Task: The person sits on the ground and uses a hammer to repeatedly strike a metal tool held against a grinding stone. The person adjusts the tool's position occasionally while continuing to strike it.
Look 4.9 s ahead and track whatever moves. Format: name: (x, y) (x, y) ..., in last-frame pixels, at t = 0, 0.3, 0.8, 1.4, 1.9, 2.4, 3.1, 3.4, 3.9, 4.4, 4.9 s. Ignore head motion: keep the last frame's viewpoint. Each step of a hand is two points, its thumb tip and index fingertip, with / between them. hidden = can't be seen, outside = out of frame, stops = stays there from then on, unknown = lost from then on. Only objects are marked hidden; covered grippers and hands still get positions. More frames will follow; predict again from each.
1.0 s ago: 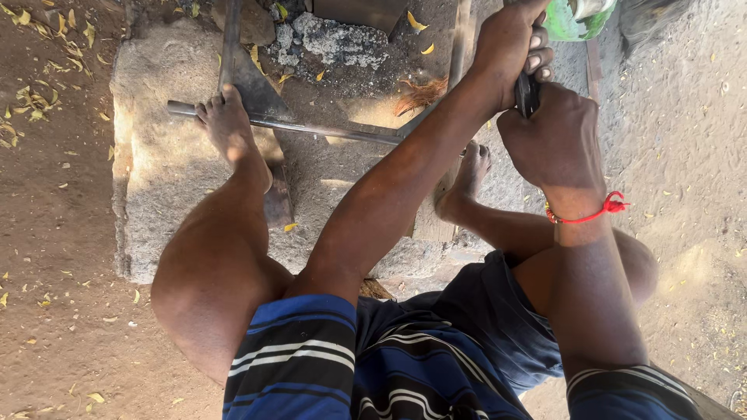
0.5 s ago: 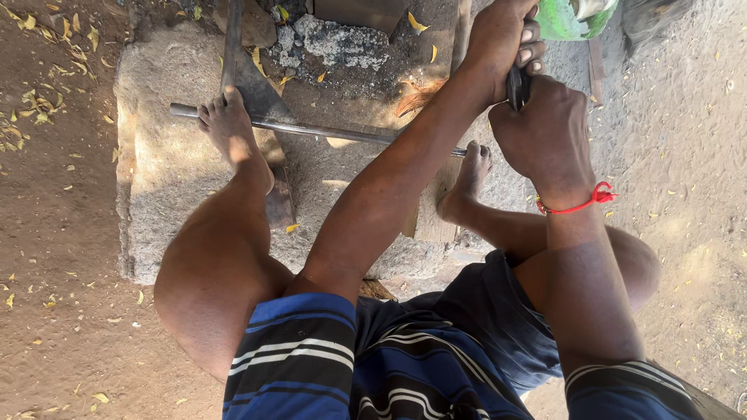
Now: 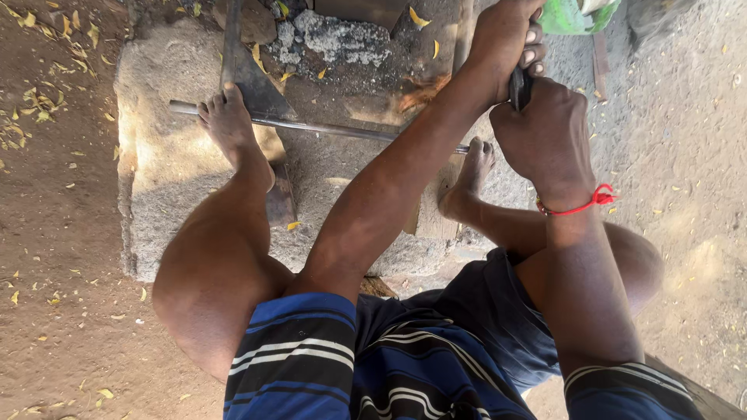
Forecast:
long metal tongs: (518, 79) (459, 54) (454, 42) (456, 56) (524, 82) (518, 91) (514, 80) (513, 81) (455, 49) (451, 40) (466, 60)
left hand: (541, 1)/(531, 24) (472, 72)/(464, 77) (458, 59)/(453, 68) (464, 81)/(454, 89) (540, 14)/(537, 49) (529, 8)/(526, 26) (534, 15)/(521, 36) (531, 14)/(516, 34) (460, 74)/(442, 69) (460, 56)/(451, 63) (474, 75)/(467, 91)
right hand: (511, 105)/(522, 113) (441, 120)/(427, 134) (416, 115)/(415, 120) (434, 129)/(433, 144) (515, 131)/(530, 135) (514, 114)/(526, 121) (510, 105)/(520, 113) (507, 104)/(519, 114) (420, 118)/(415, 129) (419, 103)/(415, 115) (440, 134)/(434, 147)

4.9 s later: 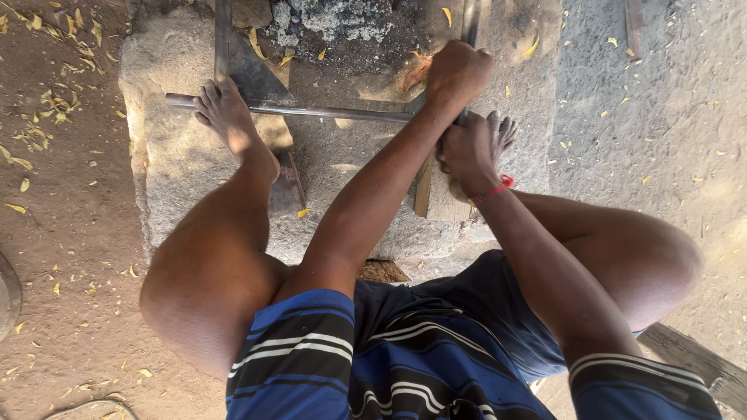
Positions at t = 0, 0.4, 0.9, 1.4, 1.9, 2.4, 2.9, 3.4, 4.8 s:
long metal tongs: (469, 41) (533, 72) (522, 71) (512, 62) (496, 65) (373, 54) (361, 15) outside outside
left hand: (480, 55)/(474, 73) outside/(548, 20) outside/(543, 4) outside outside/(503, 12) (393, 48)/(389, 68) (390, 22)/(390, 36) (383, 9)/(376, 36) outside/(386, 16)
right hand: (444, 124)/(438, 138) (523, 119)/(537, 122) (510, 100)/(524, 111) (501, 93)/(519, 101) (481, 102)/(497, 103) (381, 123)/(384, 137) (379, 96)/(382, 94) (377, 61)/(376, 68) (404, 12)/(386, 61)

